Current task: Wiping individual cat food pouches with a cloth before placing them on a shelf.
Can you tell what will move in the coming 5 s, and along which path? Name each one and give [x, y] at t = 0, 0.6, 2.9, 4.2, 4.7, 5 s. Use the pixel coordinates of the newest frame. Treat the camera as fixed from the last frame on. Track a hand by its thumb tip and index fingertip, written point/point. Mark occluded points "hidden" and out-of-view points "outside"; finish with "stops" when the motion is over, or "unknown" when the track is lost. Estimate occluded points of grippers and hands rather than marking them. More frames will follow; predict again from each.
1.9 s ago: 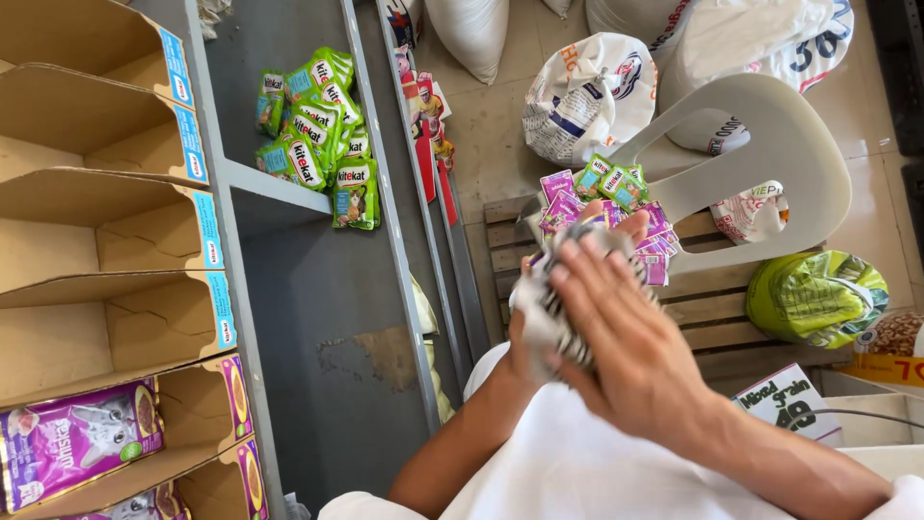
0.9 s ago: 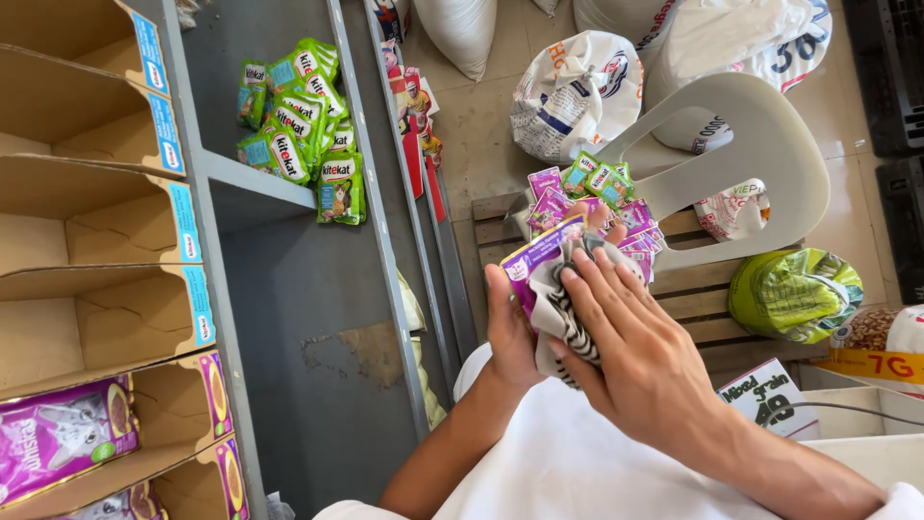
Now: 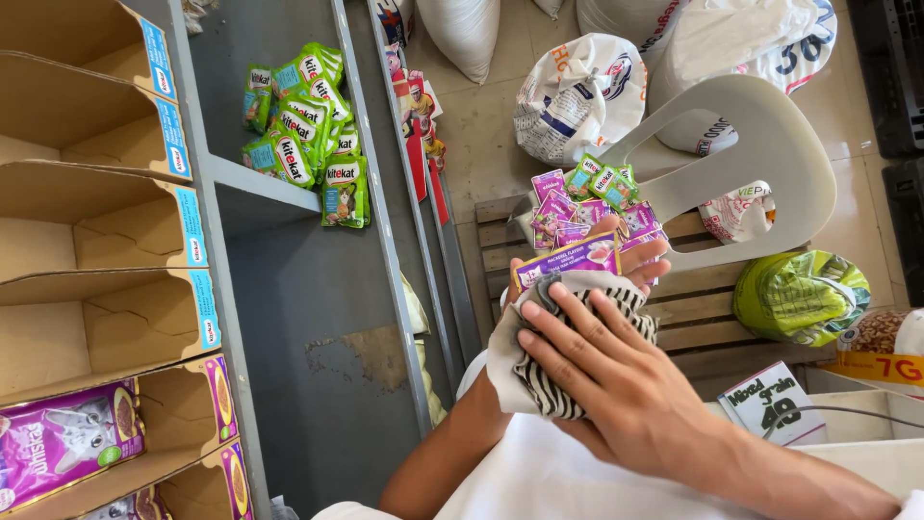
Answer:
purple Whiskas cat food pouch: [572, 277] [581, 272] [683, 219] [755, 237] stops
black-and-white striped cloth: [566, 344] [557, 333] [715, 291] [809, 301] [810, 299] [819, 298]
left hand: [517, 266]/[607, 222] [533, 263]/[616, 220] [632, 209]/[702, 160] [693, 238]/[774, 186] [755, 238]/[781, 192] [753, 221]/[783, 182]
right hand: [546, 396]/[533, 318] [537, 387]/[535, 302] outside [795, 382]/[760, 284] [778, 369]/[774, 278] [791, 369]/[781, 278]

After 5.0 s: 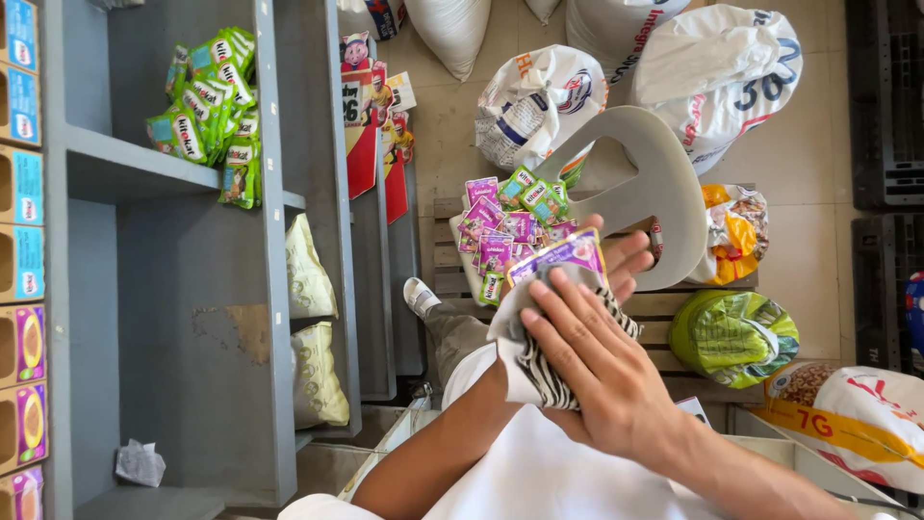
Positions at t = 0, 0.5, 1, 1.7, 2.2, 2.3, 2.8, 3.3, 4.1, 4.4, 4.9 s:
purple Whiskas cat food pouch: [563, 267] [637, 269] [626, 275] [566, 234] [526, 288] [560, 247] [533, 265] [524, 273] [515, 259] [504, 272] [511, 271]
black-and-white striped cloth: [560, 335] [615, 317] [670, 298] [569, 294] [552, 277] [541, 312] [564, 311] [559, 306] [535, 309] [545, 330] [554, 307]
left hand: [566, 251]/[597, 218] [589, 275]/[682, 237] [601, 246]/[694, 239] [509, 239]/[603, 185] [500, 249]/[600, 196] [503, 250]/[594, 195] [470, 245]/[566, 190] [432, 270]/[548, 195] [441, 266]/[541, 192] [463, 295]/[528, 185] [470, 296]/[538, 190]
right hand: [525, 397]/[527, 310] [559, 344]/[607, 278] [625, 323]/[680, 253] [531, 347]/[539, 278] [526, 319]/[540, 239] [499, 372]/[503, 288] [523, 364]/[539, 289] [525, 359]/[538, 277] [511, 358]/[496, 290] [514, 380]/[512, 310] [514, 360]/[525, 283]

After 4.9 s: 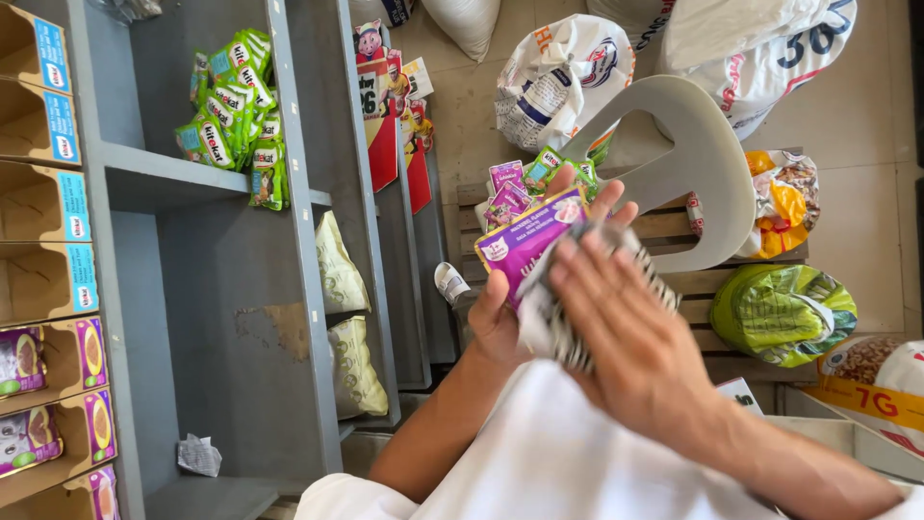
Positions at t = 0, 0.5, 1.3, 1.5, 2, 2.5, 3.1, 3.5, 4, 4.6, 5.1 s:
purple Whiskas cat food pouch: [543, 256] [540, 259] [526, 256] [522, 245] [525, 255] [517, 237] [498, 243] [497, 242] [505, 239] [501, 238] [517, 231]
black-and-white striped cloth: [589, 293] [586, 298] [626, 293] [664, 278] [579, 287] [553, 308] [574, 293] [553, 326] [583, 301] [572, 287] [594, 281]
left hand: [501, 283]/[569, 170] [492, 265]/[566, 173] [503, 247]/[550, 175] [467, 224]/[514, 161] [492, 249]/[542, 164] [461, 232]/[534, 164] [428, 230]/[499, 170] [437, 229]/[493, 163] [441, 223]/[510, 157] [458, 235]/[499, 158] [481, 217]/[538, 147]
right hand: [547, 349]/[558, 268] [543, 354]/[556, 271] [618, 313]/[622, 241] [642, 313]/[667, 241] [557, 331]/[558, 250] [538, 359]/[528, 288] [581, 335]/[560, 269] [560, 377]/[536, 311] [574, 341]/[555, 287] [575, 326]/[555, 266] [584, 323]/[568, 261]

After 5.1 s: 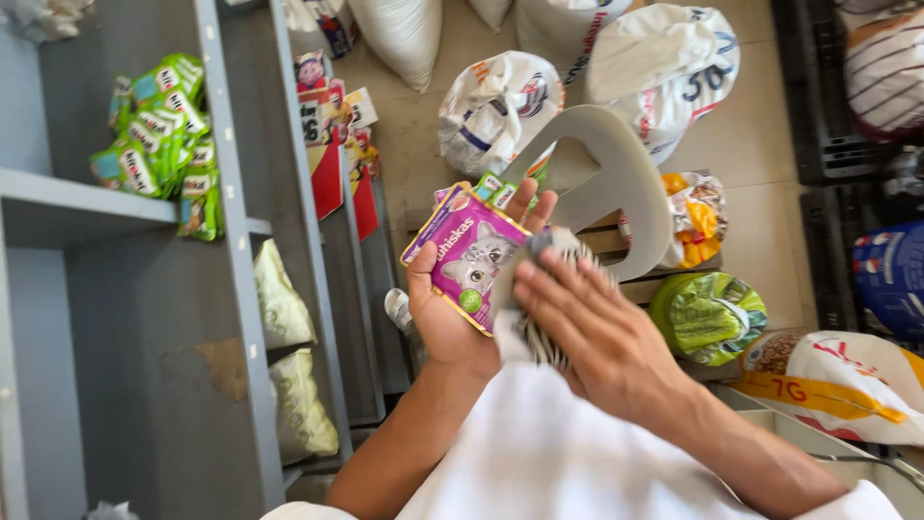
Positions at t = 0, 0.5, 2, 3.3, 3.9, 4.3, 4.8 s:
purple Whiskas cat food pouch: [472, 257] [503, 249] [465, 273] [447, 291] [448, 296] [423, 301] [433, 284]
black-and-white striped cloth: [549, 299] [550, 327] [565, 300] [553, 342] [543, 362] [553, 343] [515, 328]
left hand: [436, 246]/[483, 176] [463, 235]/[531, 179] [410, 262]/[463, 192] [420, 305]/[406, 214] [424, 317]/[403, 225] [384, 310]/[411, 238] [391, 286]/[437, 218]
right hand: [544, 340]/[523, 282] [541, 368]/[518, 315] [581, 340]/[543, 292] [520, 323]/[535, 337] [497, 357]/[519, 370] [530, 304]/[541, 332] [512, 374]/[495, 300]

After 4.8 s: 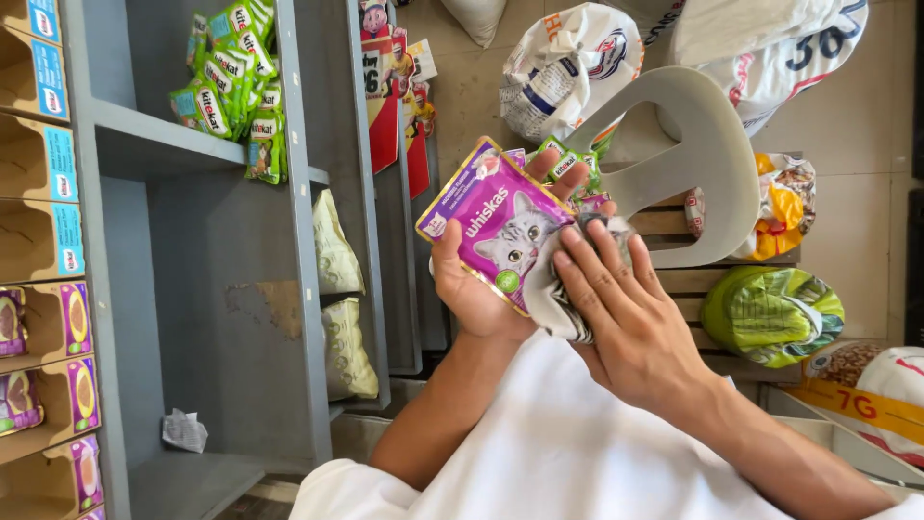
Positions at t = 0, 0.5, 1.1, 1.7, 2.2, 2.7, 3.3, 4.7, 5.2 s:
purple Whiskas cat food pouch: [498, 224] [517, 213] [524, 209] [541, 201] [615, 192] [616, 196] [620, 213] [652, 234] [636, 226]
black-and-white striped cloth: [575, 282] [582, 277] [618, 264] [608, 278] [674, 272] [696, 272] [598, 268] [706, 248] [641, 225]
left hand: [456, 221]/[511, 155] [475, 207]/[536, 133] [484, 198]/[535, 130] [500, 193]/[552, 126] [575, 166]/[658, 123] [585, 160]/[663, 120] [548, 295]/[551, 277] [637, 204]/[730, 225] [583, 222]/[642, 189]
right hand: [563, 329]/[559, 250] [580, 316]/[564, 253] [600, 314]/[581, 236] [588, 328]/[577, 258] [635, 318]/[649, 240] [644, 316]/[663, 233] [564, 326]/[535, 284] [646, 289]/[702, 210] [575, 301]/[602, 214]

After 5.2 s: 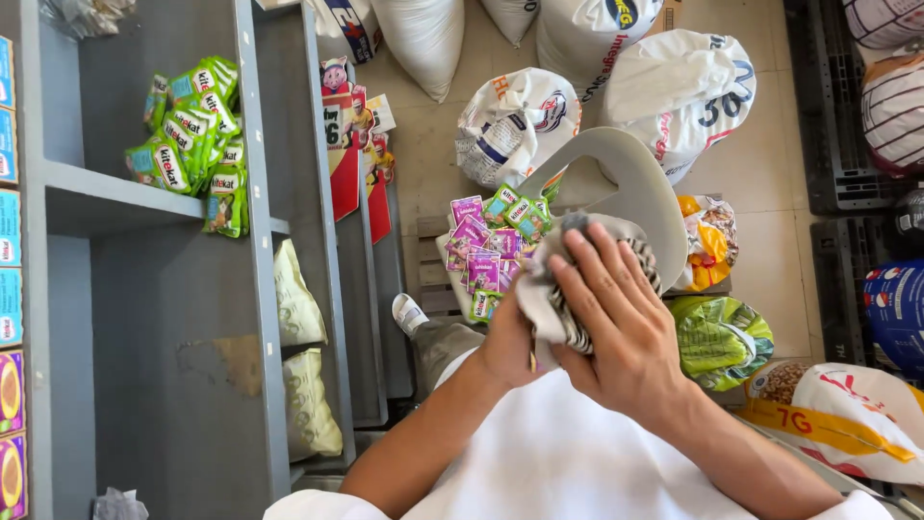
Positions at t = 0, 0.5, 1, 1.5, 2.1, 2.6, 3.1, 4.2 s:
purple Whiskas cat food pouch: [581, 278] [567, 273] [552, 288] [581, 289] [512, 309] [519, 284] [515, 291] [555, 270]
black-and-white striped cloth: [582, 282] [566, 326] [577, 315] [642, 343] [732, 333] [531, 329] [549, 303] [548, 326]
left hand: [534, 276]/[584, 243] [518, 275]/[603, 245] [513, 268]/[567, 233] [556, 268]/[579, 235] [463, 284]/[532, 243] [502, 270]/[547, 223] [491, 284]/[562, 238] [522, 286]/[579, 237]
right hand: [530, 355]/[546, 273] [520, 379]/[537, 302] [542, 343]/[580, 254] [604, 319]/[613, 334] [710, 317]/[697, 318] [507, 377]/[509, 307] [515, 356]/[531, 279] [522, 386]/[515, 308]

